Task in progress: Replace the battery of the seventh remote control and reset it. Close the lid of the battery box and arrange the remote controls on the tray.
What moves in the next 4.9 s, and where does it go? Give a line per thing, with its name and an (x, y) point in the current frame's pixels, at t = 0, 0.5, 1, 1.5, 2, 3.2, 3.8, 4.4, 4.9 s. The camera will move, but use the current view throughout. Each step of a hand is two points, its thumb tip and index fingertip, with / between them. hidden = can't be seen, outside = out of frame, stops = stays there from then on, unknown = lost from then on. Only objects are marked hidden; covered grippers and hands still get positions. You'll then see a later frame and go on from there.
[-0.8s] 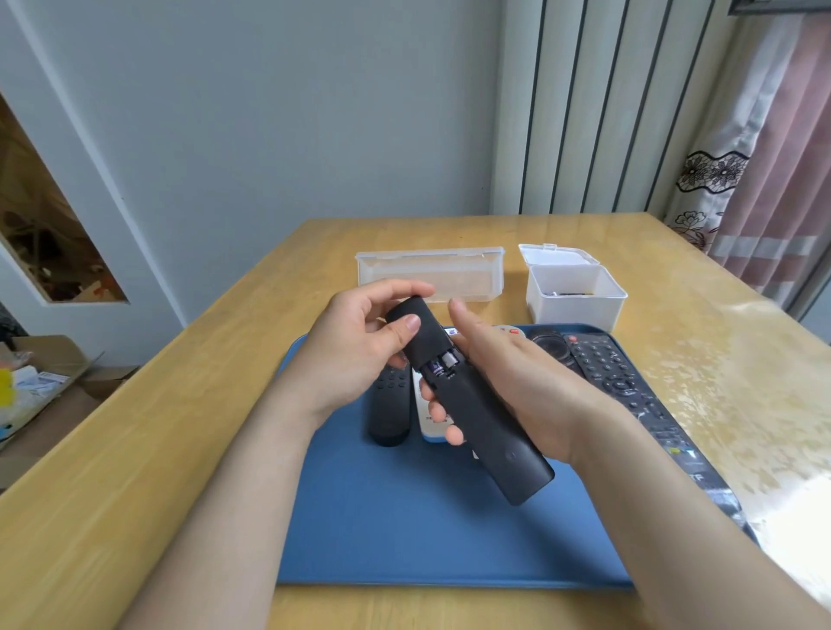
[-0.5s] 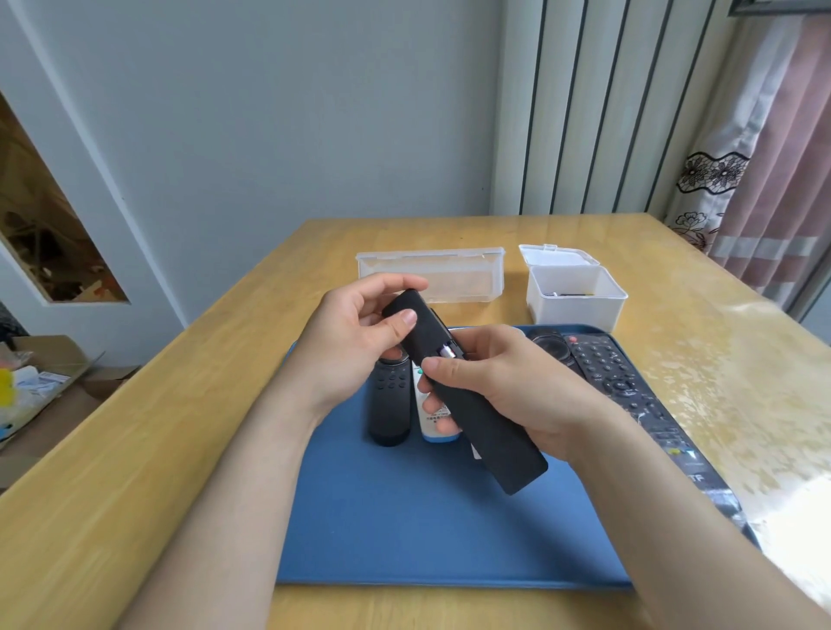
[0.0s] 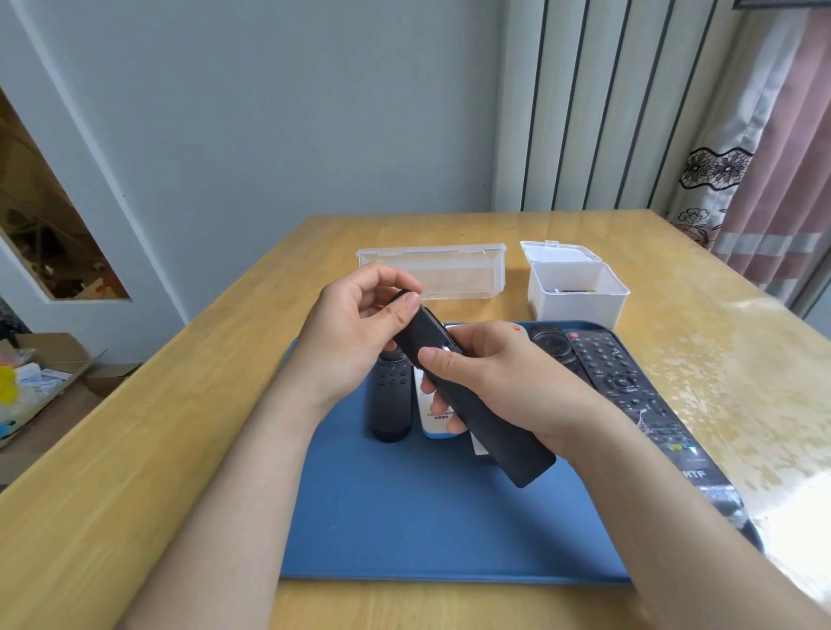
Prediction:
slim black remote control: (473, 392) (454, 311) (498, 306) (501, 306) (504, 306) (493, 305) (345, 340) (350, 407) (351, 389)
black battery cover: (418, 329) (378, 331) (435, 333) (435, 336) (439, 335) hidden hidden hidden hidden
left hand: (418, 298)/(422, 291) (394, 305)/(383, 301) (470, 353)/(460, 310) (467, 350)/(457, 319) (470, 352)/(459, 321) (466, 410)/(474, 322) (358, 334)/(376, 298) (376, 364)/(374, 334) (371, 348)/(369, 319)
right hand: (417, 352)/(418, 370) (491, 302)/(476, 281) (477, 300)/(474, 296) (499, 276)/(476, 301) (502, 281)/(477, 301) (496, 264)/(465, 307) (430, 339)/(411, 327) (387, 400)/(367, 383) (399, 367)/(378, 346)

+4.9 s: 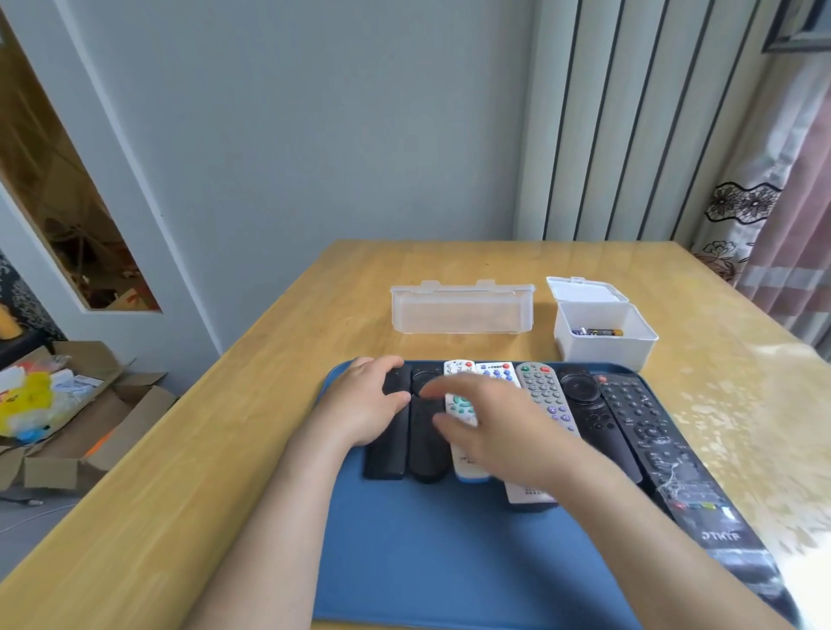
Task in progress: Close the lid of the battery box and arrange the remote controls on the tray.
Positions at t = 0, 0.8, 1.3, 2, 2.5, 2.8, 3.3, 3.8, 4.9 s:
slim black remote control: (390, 426) (401, 394) stops
long clear plastic box: (462, 309) (457, 318) (462, 317) (470, 319) (466, 314) (466, 314) (466, 314) (472, 312) (479, 327)
small white battery box: (602, 334) (602, 334) (602, 334) (602, 334) (601, 330) (599, 324) (598, 327) (581, 323) (584, 328)
left hand: (405, 382)/(402, 351) (393, 321)/(401, 285) (418, 274)/(430, 288) (471, 290)/(496, 278) (564, 291)/(559, 277) (579, 234)/(556, 251) (585, 320)/(580, 319) (502, 324)/(510, 300) (614, 494)/(593, 389)
right hand: (435, 407)/(414, 384) (515, 315)/(514, 317) (509, 319)/(532, 274) (603, 290)/(608, 265) (630, 301)/(616, 291) (632, 294)/(619, 287) (592, 305)/(604, 285) (583, 310)/(599, 290) (602, 378)/(595, 373)

